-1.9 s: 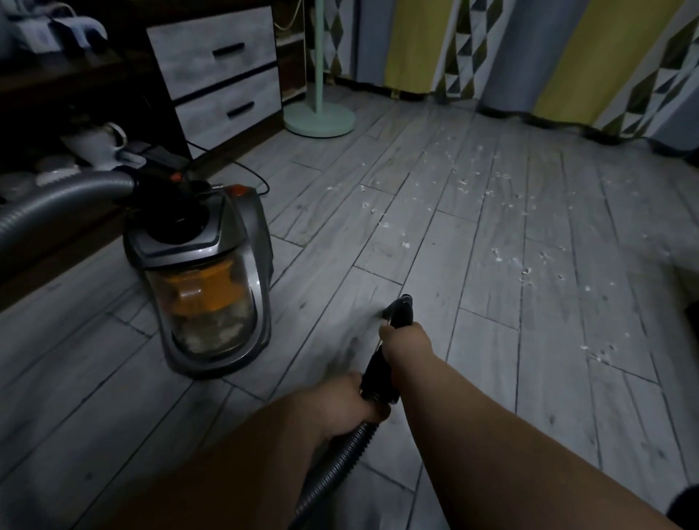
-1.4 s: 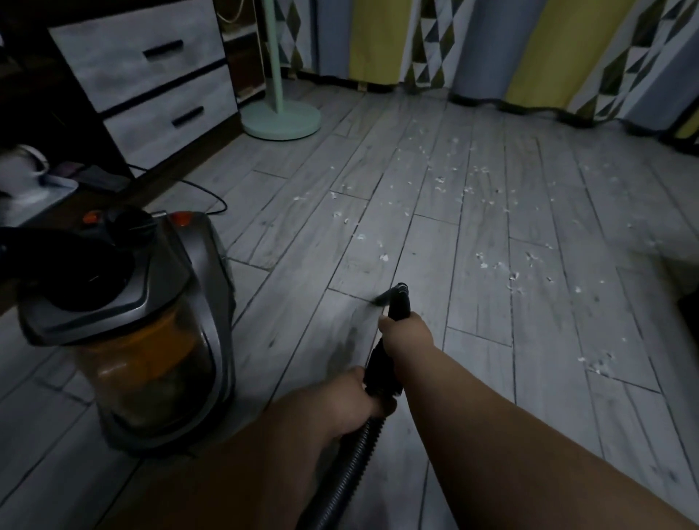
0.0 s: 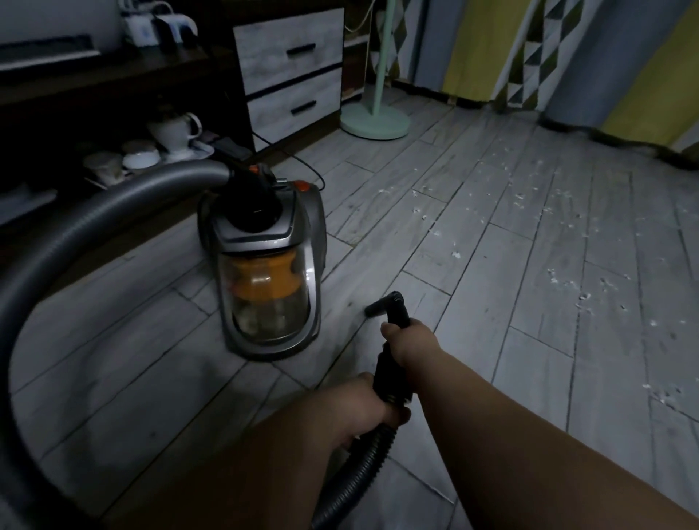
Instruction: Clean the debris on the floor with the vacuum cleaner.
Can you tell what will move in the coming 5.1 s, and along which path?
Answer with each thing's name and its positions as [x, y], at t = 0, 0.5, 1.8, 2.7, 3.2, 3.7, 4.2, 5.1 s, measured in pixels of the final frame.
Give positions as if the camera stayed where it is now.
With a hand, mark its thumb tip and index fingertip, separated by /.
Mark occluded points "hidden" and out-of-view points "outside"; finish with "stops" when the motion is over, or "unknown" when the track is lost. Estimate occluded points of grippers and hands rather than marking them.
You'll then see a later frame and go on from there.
vacuum hose with black handle and nozzle: [390, 377] [352, 450] [404, 347] [491, 282] [517, 299] [530, 325] [607, 376] [648, 408]
left hand: [411, 413]/[396, 395] [368, 520]/[356, 484] [422, 371]/[413, 358] [508, 298]/[499, 294] [537, 317]/[525, 313] [554, 350]/[539, 343] [629, 407]/[619, 395] [678, 450]/[661, 420]
right hand: [383, 323]/[392, 326] [342, 382]/[359, 386] [405, 298]/[411, 304] [486, 248]/[489, 261] [510, 262]/[511, 273] [519, 282]/[520, 292] [604, 329]/[597, 342] [657, 369]/[653, 370]

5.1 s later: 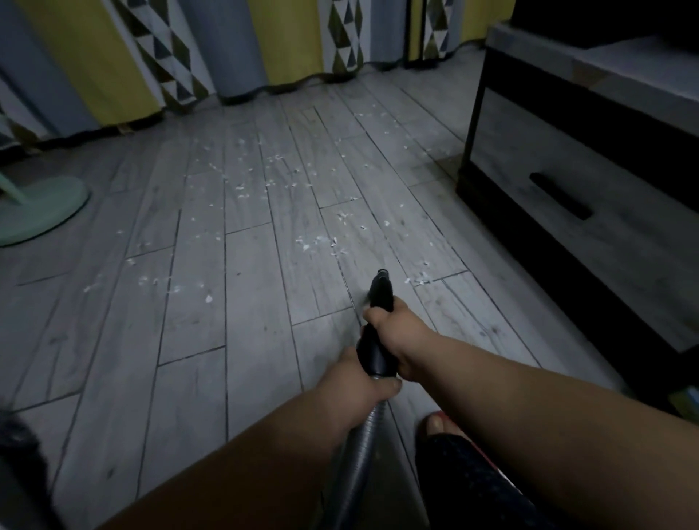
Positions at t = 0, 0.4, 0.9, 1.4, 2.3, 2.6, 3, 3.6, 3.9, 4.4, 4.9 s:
vacuum hose with black handle and nozzle: [376, 352] [379, 347] [362, 317] [349, 290] [341, 258] [347, 287] [371, 312] [404, 345] [416, 350] [434, 365] [405, 390]
left hand: [401, 384]/[384, 360] [403, 363]/[397, 364] [373, 320]/[369, 342] [357, 294]/[355, 316] [349, 258]/[345, 275] [354, 289]/[353, 300] [377, 316]/[377, 326] [411, 356]/[411, 365] [425, 360]/[427, 367] [441, 377]/[449, 382] [410, 402]/[417, 414]
right hand: [362, 311]/[371, 302] [365, 306]/[363, 302] [346, 283]/[347, 277] [336, 260]/[337, 255] [327, 231]/[330, 226] [335, 257]/[338, 250] [359, 277]/[365, 271] [397, 306]/[404, 292] [409, 308]/[417, 292] [436, 318]/[447, 321] [403, 334]/[418, 344]

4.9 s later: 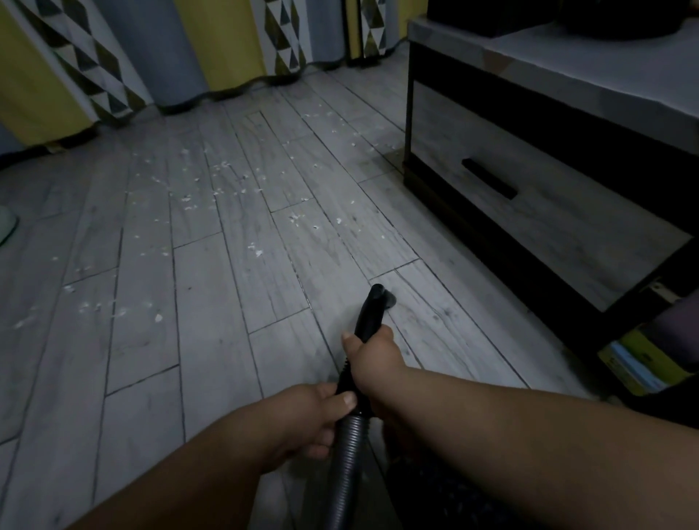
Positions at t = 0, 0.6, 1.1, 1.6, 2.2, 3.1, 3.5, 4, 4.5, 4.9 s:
vacuum hose with black handle and nozzle: [352, 382] [416, 359] [386, 304] [345, 285] [329, 270] [320, 248] [331, 234] [300, 235] [295, 252] [300, 271]
left hand: [355, 394]/[365, 405] [417, 366]/[415, 383] [392, 308]/[386, 315] [355, 287]/[350, 299] [337, 272]/[332, 284] [326, 248]/[324, 258] [339, 232]/[334, 247] [306, 233]/[300, 248] [304, 252]/[304, 264] [308, 271]/[305, 285]
right hand: [346, 328]/[365, 336] [421, 306]/[436, 321] [386, 255]/[401, 264] [336, 240]/[352, 248] [318, 230]/[330, 235] [310, 210]/[323, 216] [323, 198]/[338, 205] [288, 199]/[298, 206] [281, 218]/[294, 223] [284, 234]/[295, 239]

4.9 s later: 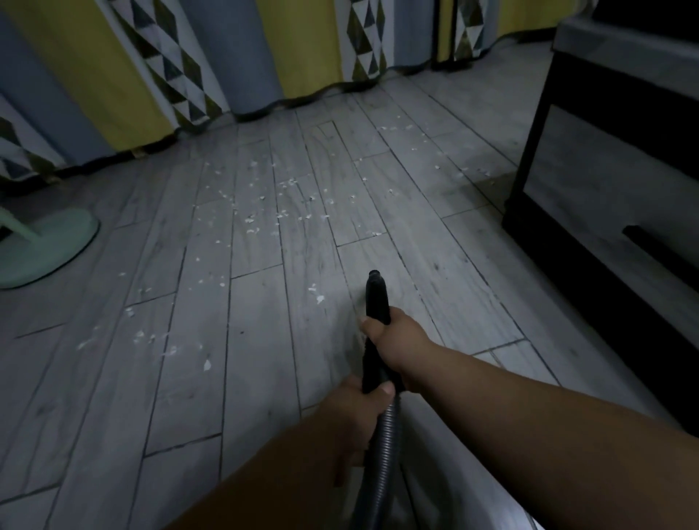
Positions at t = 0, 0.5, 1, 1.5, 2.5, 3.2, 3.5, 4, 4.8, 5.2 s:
vacuum hose with black handle and nozzle: [378, 369] [343, 406] [322, 385] [319, 395] [217, 399] [163, 458] [126, 501] outside outside [83, 419]
left hand: [391, 380]/[382, 389] [362, 417]/[355, 419] [338, 391]/[333, 399] [336, 402]/[339, 399] [214, 404]/[220, 409] [144, 481]/[159, 473] outside outside outside [92, 472]/[77, 437]
right hand: [361, 316]/[372, 315] [321, 367]/[345, 345] [300, 347]/[318, 329] [296, 356]/[310, 337] [195, 364]/[216, 350] [142, 419]/[169, 397] [96, 460]/[153, 435] outside/[101, 482] [50, 468]/[98, 444] [47, 367]/[86, 356]

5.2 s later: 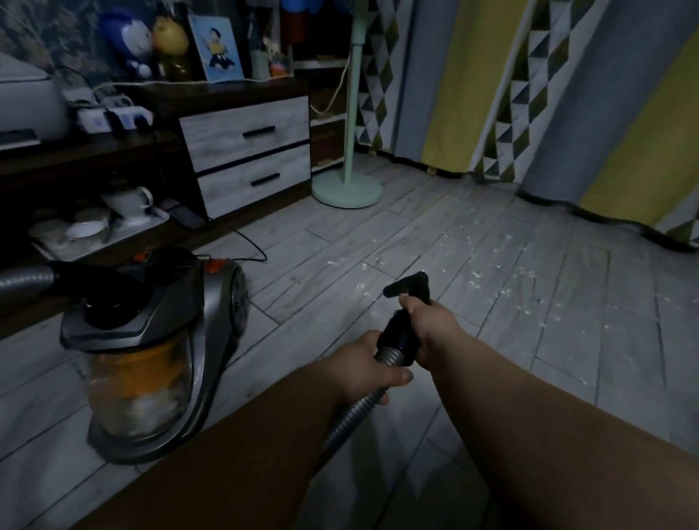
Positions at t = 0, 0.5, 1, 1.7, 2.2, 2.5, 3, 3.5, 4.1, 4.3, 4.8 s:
vacuum hose with black handle and nozzle: [399, 337] [409, 297] [398, 307] [395, 305] [386, 296] [378, 289] [364, 276] [373, 264] [375, 279] [357, 297] [303, 359]
left hand: [413, 373]/[398, 345] [414, 327]/[396, 309] [402, 329]/[393, 324] [395, 324]/[388, 317] [391, 314]/[382, 308] [383, 305]/[374, 302] [374, 290]/[360, 288] [382, 274]/[368, 274] [385, 291]/[374, 295] [372, 313]/[359, 316] [321, 383]/[305, 384]
right hand: [399, 297]/[402, 302] [405, 264]/[405, 281] [393, 286]/[396, 300] [393, 282]/[391, 295] [385, 275]/[382, 285] [377, 268]/[375, 278] [362, 258]/[359, 267] [370, 243]/[369, 253] [370, 258]/[369, 267] [350, 276]/[349, 284] [293, 331]/[291, 336]

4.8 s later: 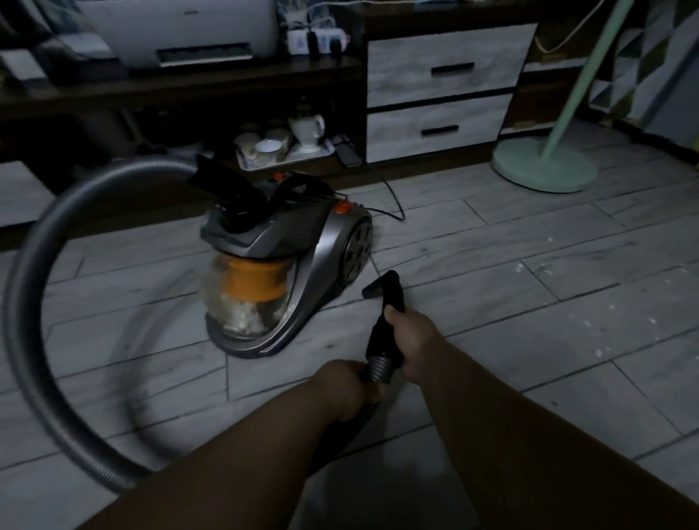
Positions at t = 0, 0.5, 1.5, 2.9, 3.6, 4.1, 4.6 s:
vacuum hose with black handle and nozzle: [383, 343] [343, 368] [429, 360] [670, 455] [684, 409] [658, 376] [612, 347]
left hand: [387, 383]/[374, 372] [341, 421]/[330, 407] [432, 410]/[422, 390] [675, 522]/[634, 491] [679, 452]/[650, 426] [665, 416]/[627, 394] [616, 387]/[589, 373]
right hand: [386, 306]/[385, 311] [344, 329]/[343, 334] [432, 321]/[437, 334] [674, 407]/[664, 420] outside/[678, 383] [674, 339]/[659, 349] [619, 313]/[613, 322]

